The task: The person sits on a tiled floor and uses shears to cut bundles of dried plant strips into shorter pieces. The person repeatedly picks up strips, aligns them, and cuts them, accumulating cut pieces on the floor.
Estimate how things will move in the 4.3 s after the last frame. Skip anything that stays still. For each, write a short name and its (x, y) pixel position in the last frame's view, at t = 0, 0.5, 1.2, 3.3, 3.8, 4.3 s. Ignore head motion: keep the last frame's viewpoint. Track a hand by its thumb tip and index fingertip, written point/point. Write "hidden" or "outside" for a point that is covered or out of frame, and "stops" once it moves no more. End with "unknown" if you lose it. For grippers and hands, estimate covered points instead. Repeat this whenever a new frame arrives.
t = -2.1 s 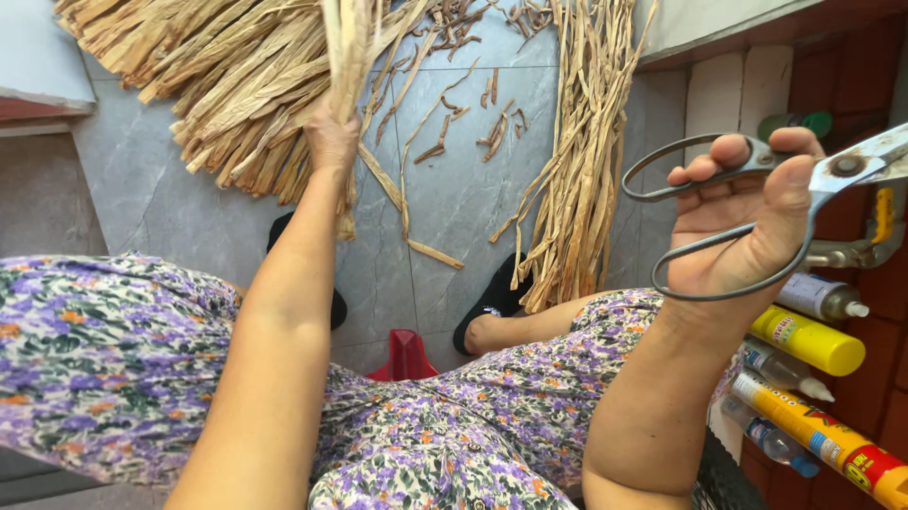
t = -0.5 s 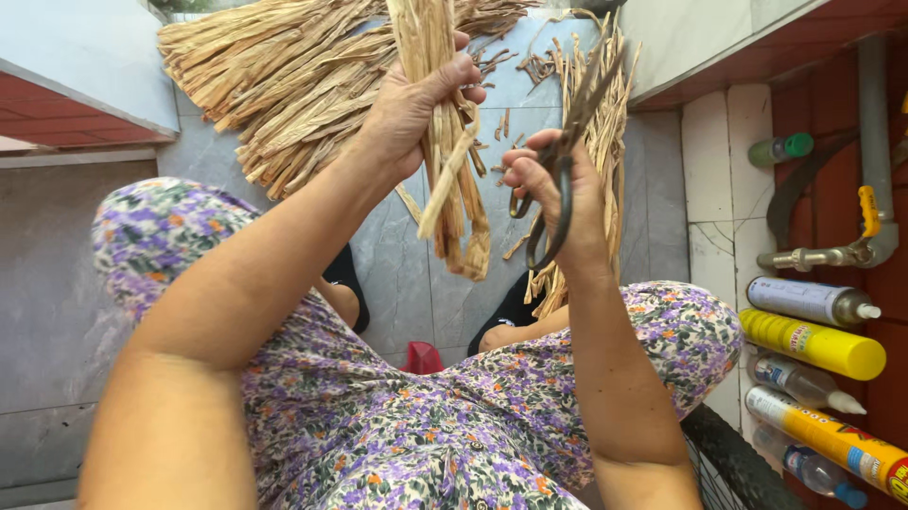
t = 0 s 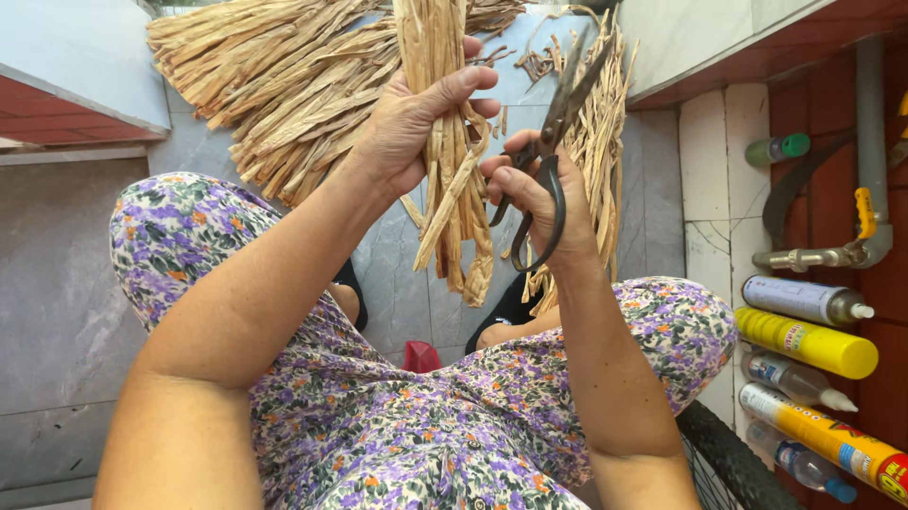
large metal shears: (549, 149) (520, 163) (496, 170) (881, 315) (889, 326) (773, 206)
bundle of dried plant strips: (440, 99) (414, 85) (411, 91) hidden hidden (203, 21)
single long dried plant strip: hidden hidden hidden (624, 155) (624, 155) (711, 143)
left hand: (470, 72)/(473, 44) (428, 35)/(434, 24) (438, 37)/(414, 25) unknown
right hand: (506, 173)/(515, 145) (478, 201)/(488, 176) (453, 194)/(476, 166) outside outside (728, 177)/(770, 167)

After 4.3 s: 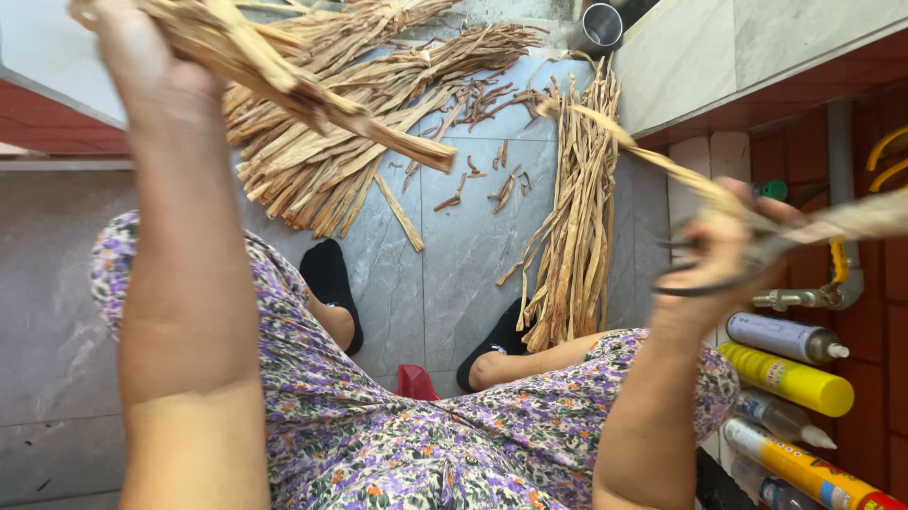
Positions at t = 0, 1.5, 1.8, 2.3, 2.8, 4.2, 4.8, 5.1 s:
large metal shears: (759, 248) (550, 206) (557, 185) (452, 256) (435, 303) (504, 192) (502, 199) (502, 200)
bundle of dried plant strips: (227, 50) (453, 163) (444, 139) (403, 123) (369, 123) (409, 154) stops
left hand: outside (470, 137)/(478, 145) (470, 138)/(459, 128) (412, 49)/(411, 65) (389, 48)/(410, 55) (446, 146)/(451, 140) (445, 140)/(445, 139) (453, 159)/(449, 148)
right hand: (718, 219)/(756, 212) (556, 191)/(526, 189) (518, 203)/(528, 183) (416, 278)/(432, 244) (414, 332)/(424, 294) (486, 223)/(513, 186) (480, 224)/(506, 188) (480, 223)/(506, 189)

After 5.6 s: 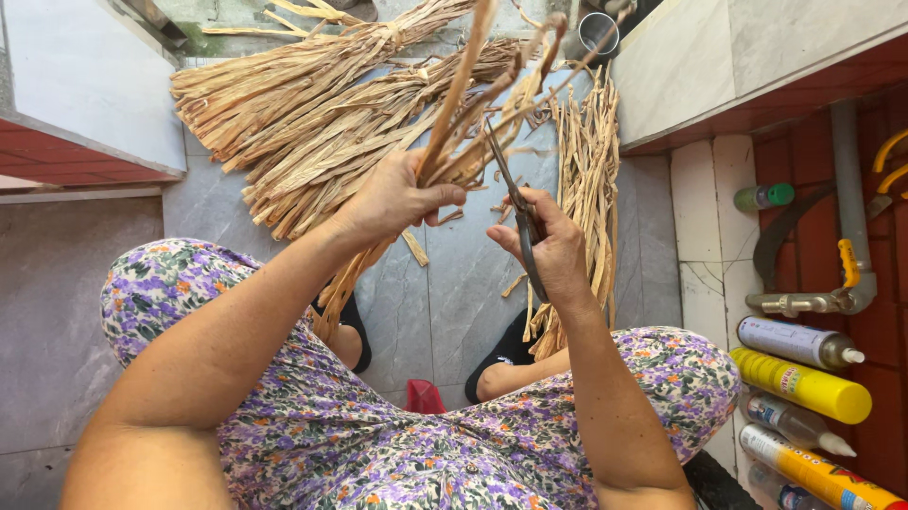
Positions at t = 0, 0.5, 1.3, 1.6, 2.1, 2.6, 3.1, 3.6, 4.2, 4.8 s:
large metal shears: (518, 205) (521, 209) (542, 195) (543, 199) (548, 192) (586, 180) (576, 181) (531, 189) (503, 211) (515, 187)
bundle of dried plant strips: (418, 177) (422, 178) (407, 172) (391, 165) (371, 158) (333, 155) (271, 130) (248, 141) (220, 112) (242, 135)
left hand: (463, 197)/(457, 190) (466, 181)/(467, 193) (447, 184)/(444, 190) (434, 173)/(434, 181) (419, 172)/(422, 169) (382, 182)/(381, 186) (314, 151)/(321, 150) (298, 165)/(293, 161) (261, 128)/(263, 101) (285, 156)/(286, 145)
right hand: (489, 232)/(507, 202) (490, 231)/(505, 205) (507, 216)/(526, 192) (512, 219)/(525, 204) (550, 213)/(520, 201) (569, 196)/(558, 187) (557, 200)/(544, 192) (536, 201)/(508, 192) (519, 218)/(476, 219) (540, 184)/(490, 194)

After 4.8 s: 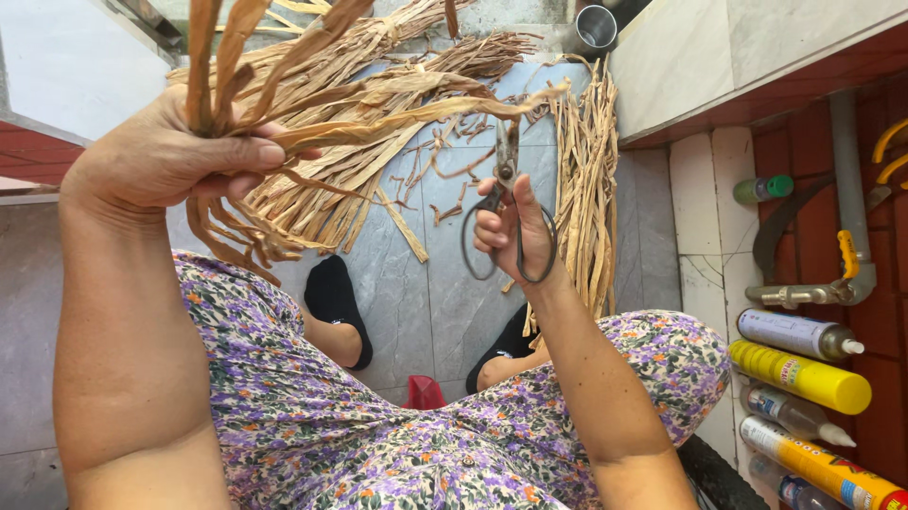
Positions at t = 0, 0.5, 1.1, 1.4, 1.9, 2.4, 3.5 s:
large metal shears: (506, 181) (561, 169) (578, 156) (566, 165) (533, 174) (548, 169) (512, 186)
bundle of dried plant strips: (227, 135) (281, 162) (318, 181) (308, 172) (311, 177) (281, 168) (289, 167)
left hand: (272, 155)/(272, 144) (323, 195)/(307, 206) (343, 217)/(311, 230) (331, 203)/(313, 218) (331, 210)/(299, 224) (298, 195)/(267, 208) (311, 192)/(279, 206)
right hand: (532, 178)/(482, 189) (546, 184)/(534, 174) (551, 162)/(551, 155) (535, 176)/(540, 164) (522, 195)/(507, 182) (527, 186)/(524, 179) (496, 208)/(489, 183)

